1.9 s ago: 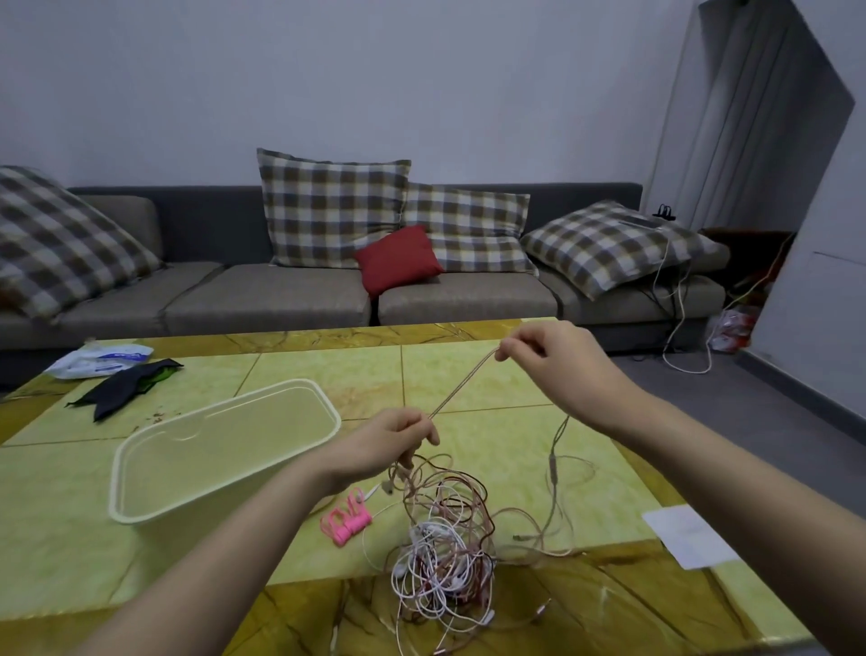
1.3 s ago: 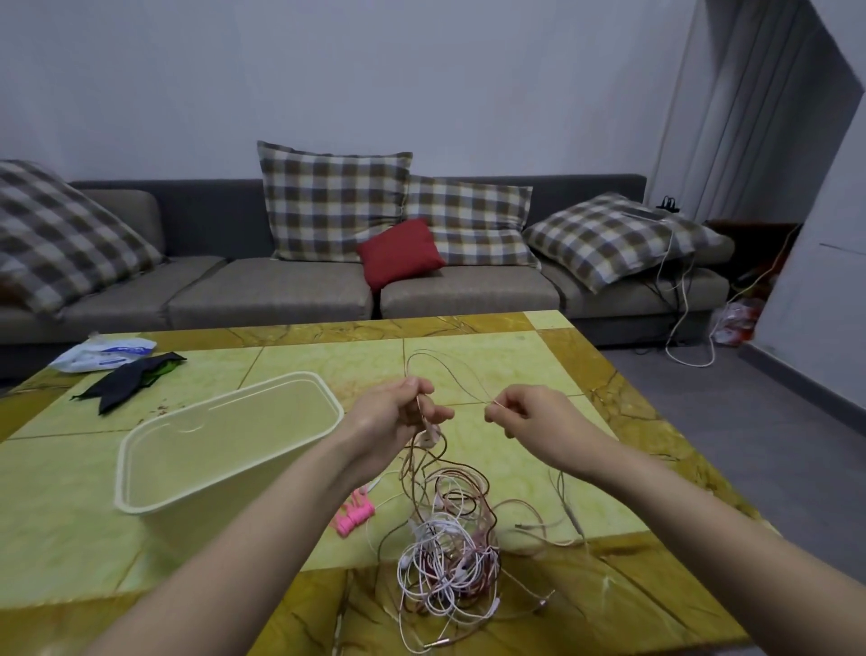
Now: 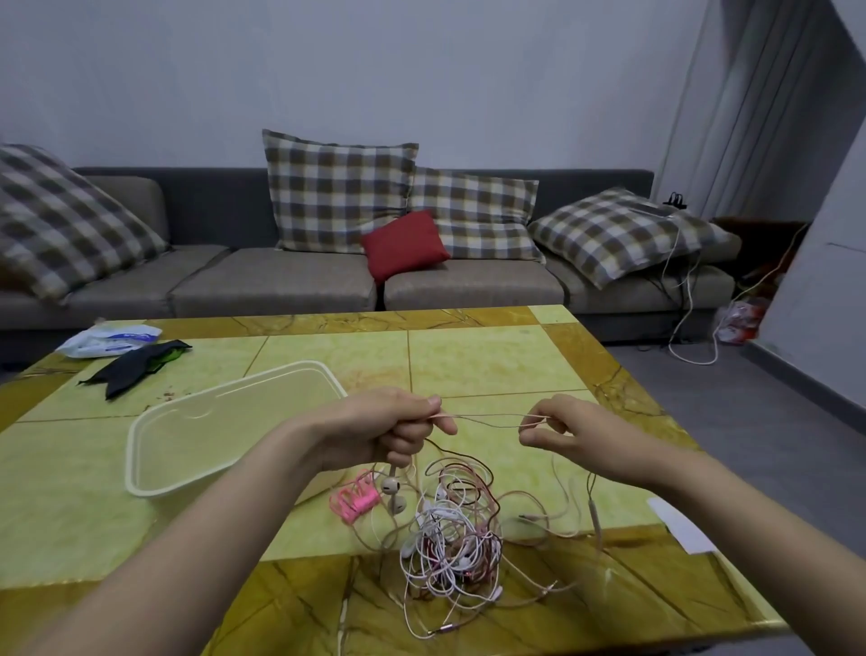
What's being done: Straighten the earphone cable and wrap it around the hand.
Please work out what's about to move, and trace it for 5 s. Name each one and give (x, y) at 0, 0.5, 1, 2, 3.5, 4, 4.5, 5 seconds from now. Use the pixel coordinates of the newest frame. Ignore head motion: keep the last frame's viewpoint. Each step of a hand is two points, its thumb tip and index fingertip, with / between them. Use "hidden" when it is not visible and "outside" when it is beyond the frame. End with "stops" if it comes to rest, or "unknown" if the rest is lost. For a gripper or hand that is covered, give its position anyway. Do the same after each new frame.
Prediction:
pale pink earphone cable: (487, 421) (485, 418) (478, 415) (465, 430) (459, 448) (460, 441) (436, 417) (430, 443)
left hand: (444, 398)/(454, 433) (436, 428)/(436, 446) (464, 405)/(459, 438) (405, 462)/(416, 482) (449, 419)/(468, 442) (459, 443)/(481, 453) (414, 367)/(441, 350) (452, 387)/(470, 410)
right hand: (513, 429)/(519, 436) (520, 401)/(521, 433) (486, 401)/(499, 436) (497, 399)/(498, 426) (463, 431)/(466, 450) (481, 427)/(479, 454) (469, 444)/(439, 451) (462, 461)/(446, 474)

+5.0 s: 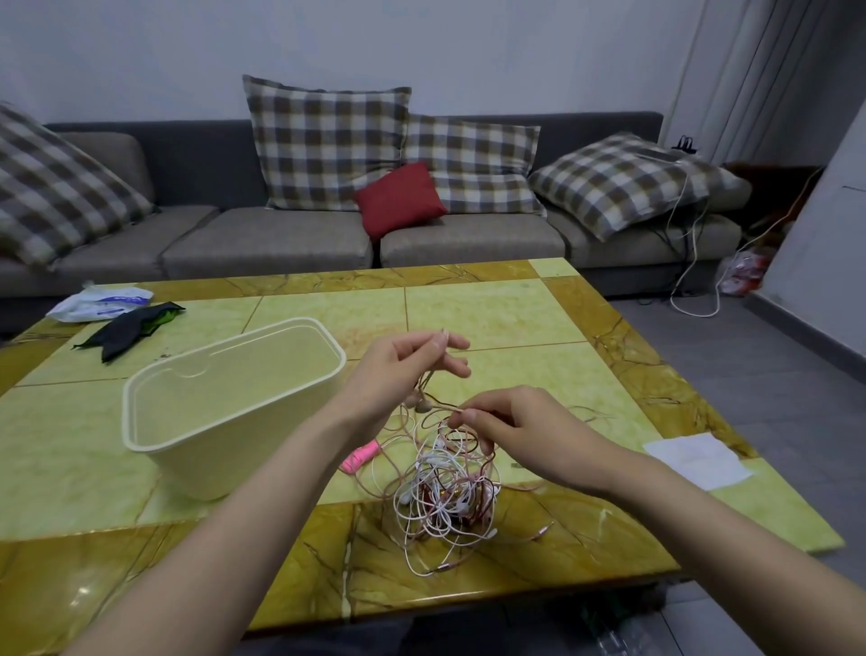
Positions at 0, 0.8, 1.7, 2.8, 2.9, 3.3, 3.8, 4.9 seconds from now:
pale pink earphone cable: (425, 392) (458, 391) (433, 363) (447, 386) (442, 382) (413, 393) (458, 416) (486, 402)
left hand: (446, 335)/(465, 358) (454, 354)/(488, 352) (418, 300)/(452, 301) (429, 328)/(458, 323) (417, 333)/(447, 320) (420, 336)/(435, 378) (471, 391)/(506, 407) (486, 388)/(516, 394)
right hand: (457, 409)/(442, 423) (495, 372)/(485, 400) (468, 413)/(449, 429) (481, 409)/(470, 442) (472, 421)/(460, 448) (465, 439)/(454, 454) (507, 365)/(506, 392) (471, 436)/(464, 428)

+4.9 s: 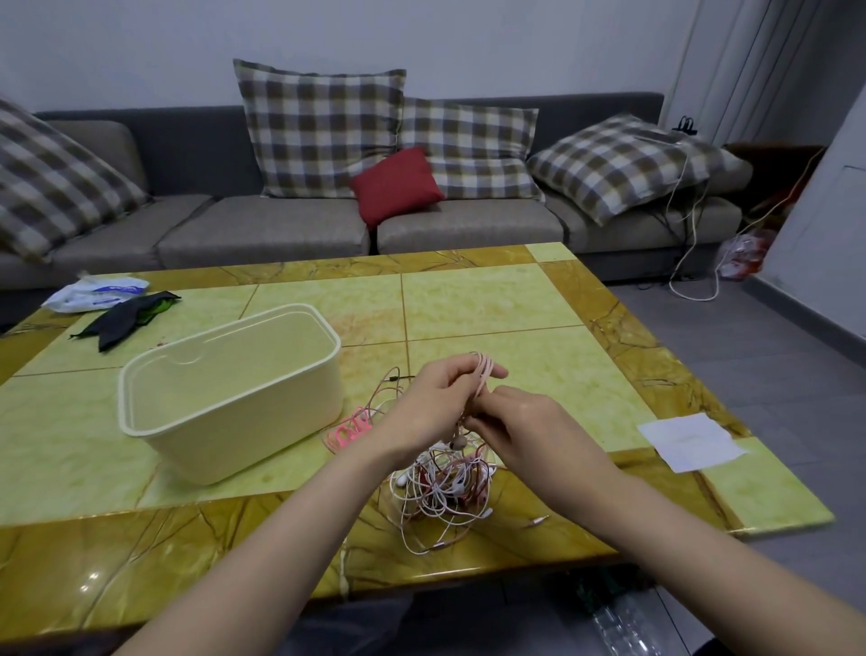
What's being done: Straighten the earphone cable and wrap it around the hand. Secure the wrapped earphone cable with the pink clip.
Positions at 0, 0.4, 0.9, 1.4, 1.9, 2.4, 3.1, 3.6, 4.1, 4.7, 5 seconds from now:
pale pink earphone cable: (479, 383) (475, 422) (474, 483) (452, 501) (318, 428) (305, 414) (301, 427) (305, 427) (309, 430) (332, 444) (332, 443)
bunch of pink clips: (349, 431) (349, 431) (349, 431) (349, 431) (349, 431) (349, 431) (349, 434) (355, 435) (344, 460) (341, 476) (341, 479)
left hand: (479, 369)/(509, 375) (475, 393)/(481, 423) (481, 429)/(475, 466) (452, 474)/(454, 504) (307, 419)/(320, 445) (299, 411)/(315, 424) (295, 422)/(313, 429) (298, 423)/(315, 430) (310, 430)/(322, 439) (332, 448)/(335, 465) (325, 448)/(333, 458)
right hand: (463, 417)/(457, 409) (464, 423)/(476, 414) (462, 469)/(477, 478) (442, 475)/(458, 486) (347, 513)/(335, 500) (368, 449)/(386, 436) (356, 461)/(340, 451) (372, 436)/(365, 437) (370, 461)/(351, 465) (328, 496)/(327, 482) (325, 493)/(347, 465)

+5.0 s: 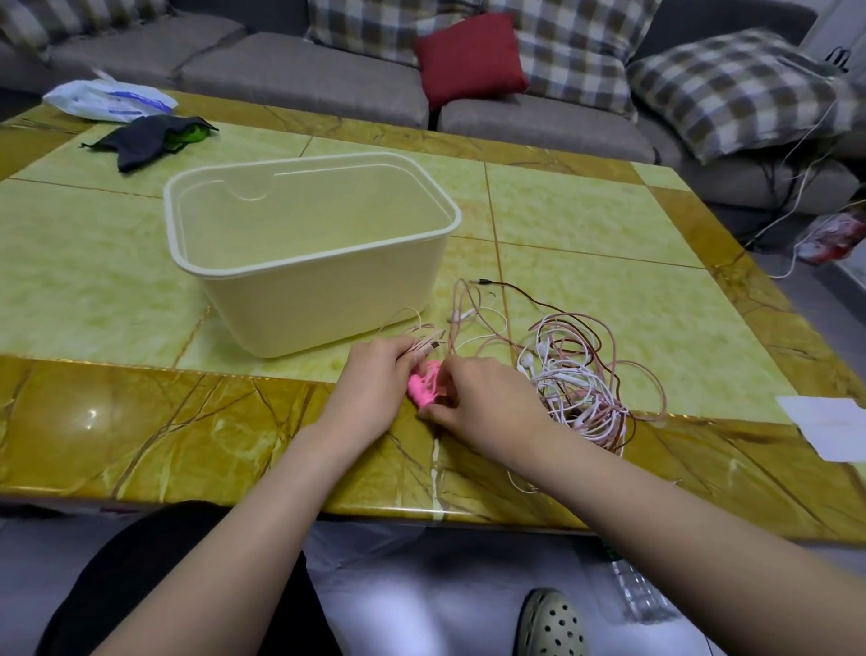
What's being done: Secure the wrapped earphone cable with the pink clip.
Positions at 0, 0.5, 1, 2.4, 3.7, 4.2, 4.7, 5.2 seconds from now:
pale pink earphone cable: (425, 341) (446, 350) (449, 360) (457, 372) (541, 315) (589, 357) (622, 402) (643, 388)
single pink clip: hidden hidden (452, 400) (453, 408) (561, 342) (621, 376) (692, 381) (670, 376)
bunch of pink clips: (425, 385) (437, 397) (437, 406) (445, 418) hidden (526, 429) stops
left hand: (417, 345)/(422, 359) (443, 352)/(446, 380) (445, 364)/(448, 392) (453, 373)/(442, 405) (535, 302)/(547, 336) (609, 347)/(593, 395) (625, 382)/(623, 417) (675, 381)/(661, 420)
right hand: (415, 399)/(439, 371) (453, 411)/(444, 393) (444, 421)/(457, 387) (440, 423)/(475, 402) (540, 356)/(559, 333) (599, 388)/(623, 363) (650, 401)/(664, 395) (634, 389)/(611, 356)

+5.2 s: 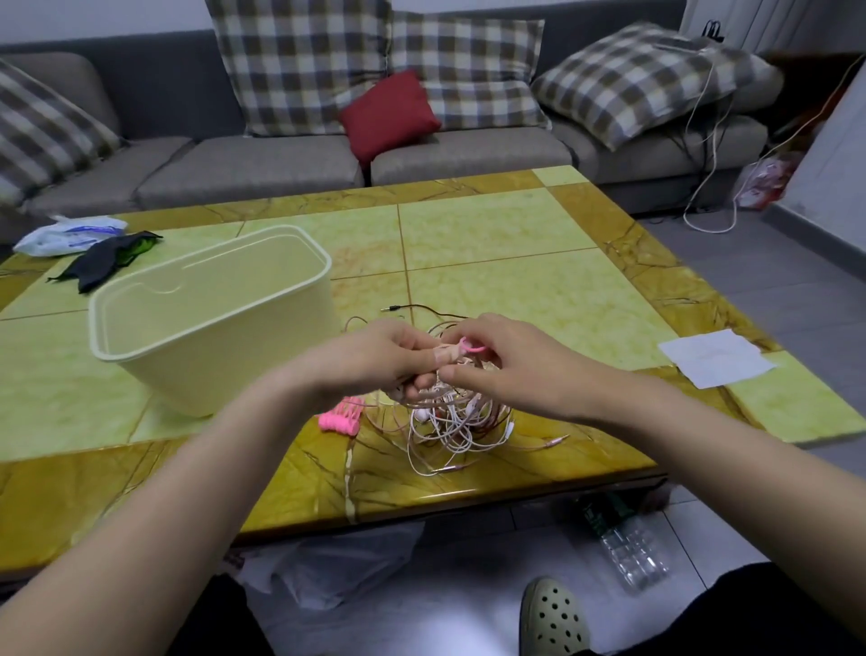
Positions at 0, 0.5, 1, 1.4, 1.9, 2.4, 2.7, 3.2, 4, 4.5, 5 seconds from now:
pale pink earphone cable: (445, 364) (437, 362) (441, 385) (438, 415) (451, 398) (453, 394) (443, 377) (436, 368) (441, 395) (446, 395) (452, 398)
single pink clip: (471, 349) (472, 333) (465, 349) (466, 362) (474, 351) (486, 349) (479, 350) (468, 354) (455, 381) (459, 375) (463, 379)
left hand: (463, 352)/(451, 384) (439, 333)/(441, 363) (448, 385)/(452, 377) (452, 388)/(465, 416) (445, 390)/(447, 402) (447, 384)/(445, 418) (426, 364)/(434, 394) (425, 361)/(439, 387) (441, 386)/(440, 416) (429, 387)/(435, 382) (421, 398)/(439, 392)
right hand: (436, 366)/(431, 345) (425, 333)/(445, 360) (432, 349)/(465, 376) (431, 368)/(467, 393) (439, 352)/(474, 383) (445, 358)/(477, 376) (446, 344)/(464, 387) (440, 354)/(442, 383) (453, 379)/(418, 362) (440, 371)/(452, 403) (449, 379)/(471, 405)

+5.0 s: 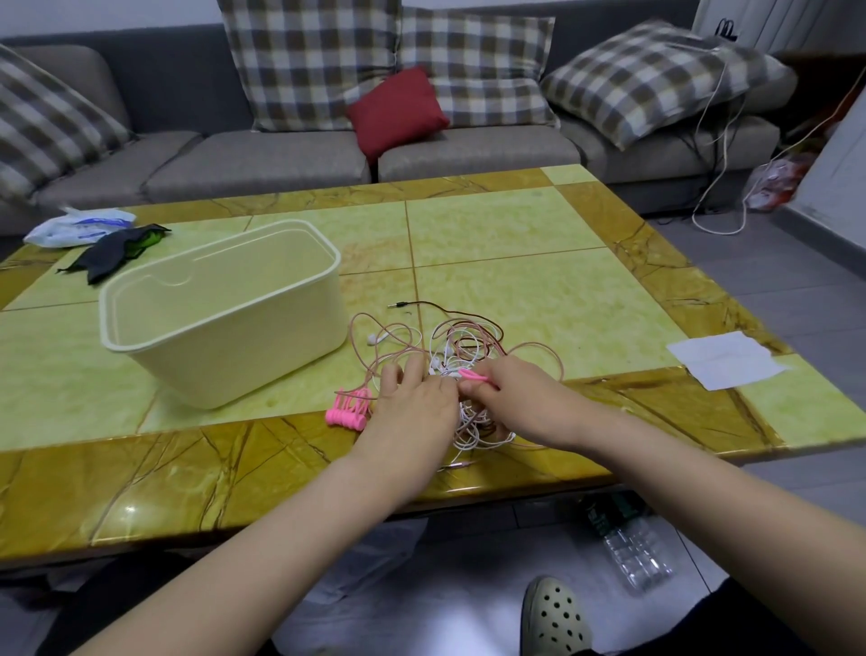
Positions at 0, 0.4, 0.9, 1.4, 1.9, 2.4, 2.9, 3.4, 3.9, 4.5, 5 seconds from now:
pale pink earphone cable: (460, 395) (446, 368) (460, 358) (469, 383) (466, 392) (467, 392) (467, 396) (460, 367) (454, 360) (468, 367) (485, 363)
single pink clip: (472, 376) (499, 355) (483, 347) (476, 387) (479, 400) (476, 382) (478, 384) (479, 387) (468, 379) (470, 386) (480, 391)
left hand: (429, 394)/(446, 388) (438, 377)/(446, 404) (462, 366)/(477, 370) (484, 393)/(500, 399) (462, 393)/(468, 417) (451, 398)/(458, 410) (453, 396)/(466, 398) (445, 376)/(445, 345) (445, 363)/(460, 361) (451, 379)/(462, 400) (473, 377)/(477, 382)
right hand: (458, 376)/(480, 402) (475, 342)/(467, 359) (457, 367)/(479, 338) (478, 399)/(467, 364) (489, 406)/(469, 400) (485, 330)/(472, 365) (475, 369)/(472, 384) (467, 349)/(458, 355) (452, 360)/(446, 355) (477, 378)/(464, 376) (474, 387)/(467, 385)

